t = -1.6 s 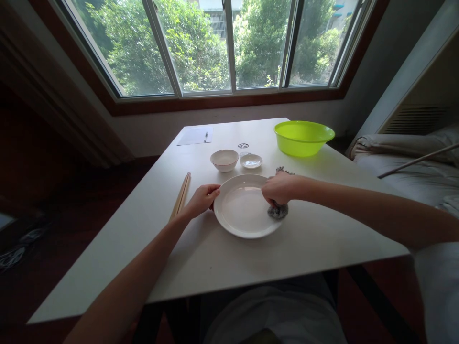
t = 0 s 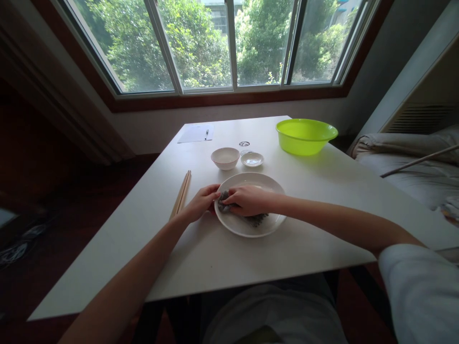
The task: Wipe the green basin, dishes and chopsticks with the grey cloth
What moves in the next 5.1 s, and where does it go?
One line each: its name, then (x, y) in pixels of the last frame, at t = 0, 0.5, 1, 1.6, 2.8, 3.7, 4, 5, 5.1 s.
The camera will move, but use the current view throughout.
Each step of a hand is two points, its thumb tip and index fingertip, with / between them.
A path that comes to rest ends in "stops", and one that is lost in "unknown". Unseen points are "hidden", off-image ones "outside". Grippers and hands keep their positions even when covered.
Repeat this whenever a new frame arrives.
grey cloth: (242, 211) (245, 195) (245, 212) (254, 220) (242, 194) (266, 194) (267, 198) (245, 210) (247, 214)
right hand: (230, 209)/(222, 207) (235, 194)/(228, 193) (243, 215)/(226, 219) (266, 215)/(257, 231) (251, 191)/(241, 190) (259, 192)/(260, 190) (260, 194)/(261, 192) (251, 214)/(235, 217) (256, 217)/(239, 221)

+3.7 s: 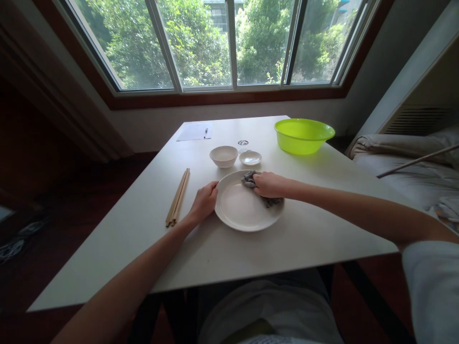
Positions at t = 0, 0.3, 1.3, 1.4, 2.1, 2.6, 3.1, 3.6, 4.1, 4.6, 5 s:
large white plate: (250, 201) (249, 201) (249, 201) (249, 201) (248, 200) (250, 199) (250, 200) (245, 192) (245, 181) (252, 165) (248, 174)
grey cloth: (261, 190) (262, 194) (240, 205) (242, 209) (286, 168) (292, 177) (297, 174) stops
left hand: (218, 187)/(224, 185) (217, 188)/(224, 184) (218, 188)/(225, 185) (218, 188)/(225, 185) (217, 186)/(222, 183) (221, 201)/(223, 183) (222, 231)/(230, 185) (225, 215)/(224, 203) (222, 197)/(218, 178) (238, 174)/(227, 159) (234, 181)/(221, 173)
right hand: (255, 189)/(256, 187) (256, 191)/(257, 189) (247, 210)/(231, 212) (251, 213)/(235, 217) (284, 166)/(273, 160) (287, 172)/(281, 163) (283, 229)/(266, 176) (275, 210)/(261, 181) (273, 188)/(278, 179) (285, 163)/(282, 168) (285, 165)/(281, 170)

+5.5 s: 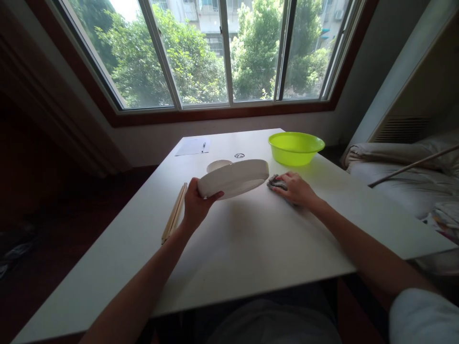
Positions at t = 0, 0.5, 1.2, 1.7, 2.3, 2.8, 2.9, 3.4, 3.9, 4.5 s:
large white plate: (234, 179) (234, 179) (236, 177) (230, 178) (235, 173) (234, 173) (233, 177) (228, 178) (226, 174) (226, 171)
grey cloth: (283, 186) (275, 181) (274, 167) (249, 158) (230, 180) (229, 180) (231, 178) (250, 154) (261, 184) (263, 185)
left hand: (221, 193)/(202, 191) (222, 194)/(202, 193) (226, 194)/(204, 198) (225, 193)/(205, 197) (223, 190)/(214, 186) (222, 191)/(212, 183) (222, 193)/(212, 184) (220, 190)/(208, 186) (217, 187)/(206, 180) (214, 186)/(211, 175)
right hand: (274, 189)/(276, 181) (274, 173)/(270, 164) (277, 168)/(279, 151) (257, 175)/(249, 155) (224, 196)/(202, 195) (223, 197)/(202, 195) (226, 192)/(205, 189) (256, 166)/(248, 148) (263, 180)/(265, 165) (265, 189)/(269, 170)

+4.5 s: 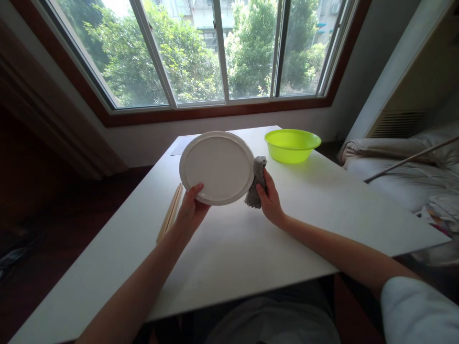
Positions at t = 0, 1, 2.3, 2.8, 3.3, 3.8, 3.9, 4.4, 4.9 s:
large white plate: (217, 168) (225, 177) (217, 177) (214, 177) (216, 177) (214, 174) (212, 173) (214, 177) (214, 177)
grey cloth: (256, 183) (258, 169) (247, 172) (238, 191) (244, 183) (217, 206) (221, 202) (248, 176) (243, 213)
left hand: (205, 184)/(202, 173) (207, 191)/(205, 178) (205, 190)/(201, 177) (204, 188)/(201, 176) (204, 189)/(200, 177) (204, 188)/(210, 178) (202, 187)/(205, 175) (204, 190)/(201, 178) (200, 189)/(198, 177)
right hand: (258, 186)/(263, 167) (265, 180)/(260, 164) (259, 185)/(248, 176) (248, 199)/(235, 195) (251, 194)/(242, 181) (229, 218)/(212, 218) (234, 212)/(218, 211) (257, 186)/(248, 174) (242, 200)/(241, 193)

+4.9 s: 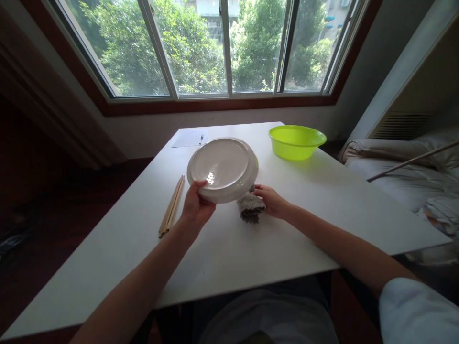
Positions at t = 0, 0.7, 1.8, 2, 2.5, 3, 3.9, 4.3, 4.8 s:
large white plate: (222, 170) (235, 176) (258, 167) (259, 167) (257, 170) (253, 172) stops
grey cloth: (251, 207) (246, 221) (246, 216) (242, 217) (221, 182) (235, 193) (233, 181) (226, 174) (226, 175)
left hand: (209, 182)/(206, 170) (218, 186)/(219, 176) (243, 201)/(230, 207) (239, 205)/(232, 206) (221, 191)/(214, 184) (246, 213)/(242, 204) (235, 197)/(241, 192) (225, 192)/(228, 185) (225, 193)/(231, 186)
right hand: (250, 195)/(248, 188) (266, 164)/(258, 168) (280, 166)/(273, 158) (282, 165)/(274, 158) (279, 169)/(270, 161) stops

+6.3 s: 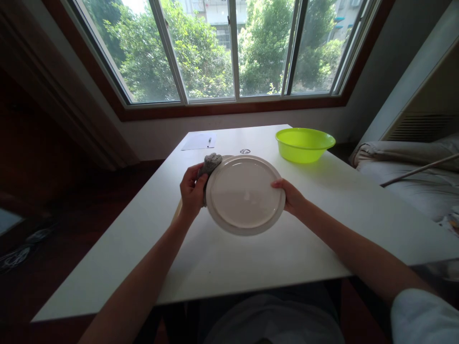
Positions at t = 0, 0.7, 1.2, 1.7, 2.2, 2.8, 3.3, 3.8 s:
large white plate: (245, 195) (261, 173) (266, 168) (268, 168) (265, 170) (250, 177) (245, 177) (227, 171)
grey cloth: (208, 172) (224, 183) (249, 191) (248, 226) (245, 231) stops
left hand: (206, 174)/(204, 165) (222, 185)/(218, 174) (244, 205)/(253, 196) (254, 205)/(253, 197) (246, 201)/(244, 196) (227, 183)/(229, 178) (227, 187)/(226, 175) (214, 183)/(210, 168)
right hand: (272, 185)/(261, 177) (284, 171)/(277, 160) (289, 168)/(283, 159) (290, 169)/(285, 161) (287, 170)/(281, 161) (272, 175)/(266, 169) (270, 173)/(263, 172) (266, 230)/(256, 209)

